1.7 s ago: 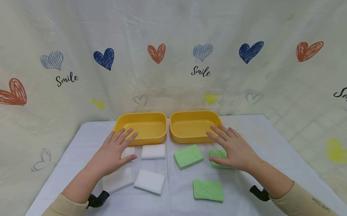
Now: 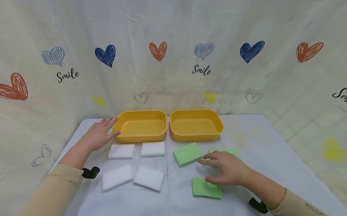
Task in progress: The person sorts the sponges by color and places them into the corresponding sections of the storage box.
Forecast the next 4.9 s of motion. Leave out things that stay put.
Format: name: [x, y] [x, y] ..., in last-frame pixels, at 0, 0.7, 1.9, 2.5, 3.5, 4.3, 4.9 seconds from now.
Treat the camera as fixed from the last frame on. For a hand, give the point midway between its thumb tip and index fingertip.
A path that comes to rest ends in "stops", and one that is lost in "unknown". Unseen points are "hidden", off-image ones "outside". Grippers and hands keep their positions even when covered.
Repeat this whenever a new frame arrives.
thin green sponge: [207, 188] [205, 186] [203, 180] [195, 164] [165, 128] [140, 130] [132, 129]
right hand: [206, 172] [208, 187] [209, 184] [202, 169] [172, 132] [149, 129] [141, 130]

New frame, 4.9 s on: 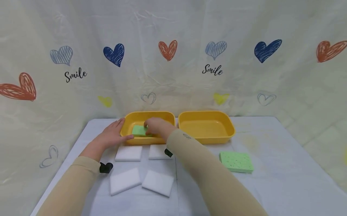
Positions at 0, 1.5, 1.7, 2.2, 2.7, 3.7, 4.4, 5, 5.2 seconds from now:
thick green sponge: [198, 161] [198, 161] [198, 161] [198, 161] [199, 161] [201, 158] [197, 149] [179, 132] [171, 129]
right hand: [149, 132] [179, 137] [190, 144] [205, 156] [208, 162] [210, 159] [206, 151] [188, 134] [180, 131]

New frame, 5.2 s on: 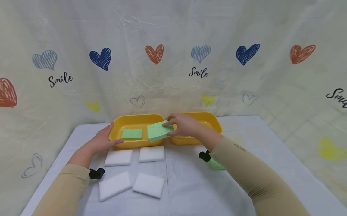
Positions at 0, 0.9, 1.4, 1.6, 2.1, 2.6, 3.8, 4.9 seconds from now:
thick green sponge: [160, 130] [149, 131] stops
thick green sponge: [216, 164] [216, 164] [216, 164] [216, 164] [216, 164] [216, 164] [216, 164] [221, 155]
right hand: [169, 132] [158, 131] [157, 133] [157, 133] [156, 129] [171, 129] [227, 152] [231, 158]

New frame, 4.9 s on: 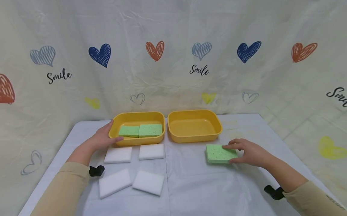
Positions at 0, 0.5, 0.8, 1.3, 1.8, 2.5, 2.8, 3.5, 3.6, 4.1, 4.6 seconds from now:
thick green sponge: [221, 154] [209, 138] [192, 133] [162, 124] [146, 123] [137, 128] stops
right hand: [231, 156] [219, 141] [201, 136] [171, 126] [154, 124] [144, 128] [144, 125] [157, 122] [162, 122] [194, 124] [214, 124]

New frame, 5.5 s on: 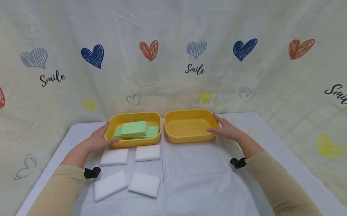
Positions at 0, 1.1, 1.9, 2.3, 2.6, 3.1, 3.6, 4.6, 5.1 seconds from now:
white sponge: [147, 152] [147, 152] [147, 152] [147, 152] [147, 152] [147, 152] [148, 155] [152, 144] [166, 129]

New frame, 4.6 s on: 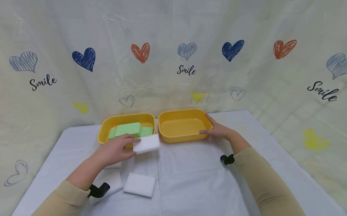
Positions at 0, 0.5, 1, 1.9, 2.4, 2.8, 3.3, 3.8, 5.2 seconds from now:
white sponge: [146, 144] [159, 129] [172, 124] [174, 129] stops
left hand: [142, 148] [156, 133] [169, 128] [173, 129] [172, 126] [164, 128] [150, 141] [141, 166] [137, 180]

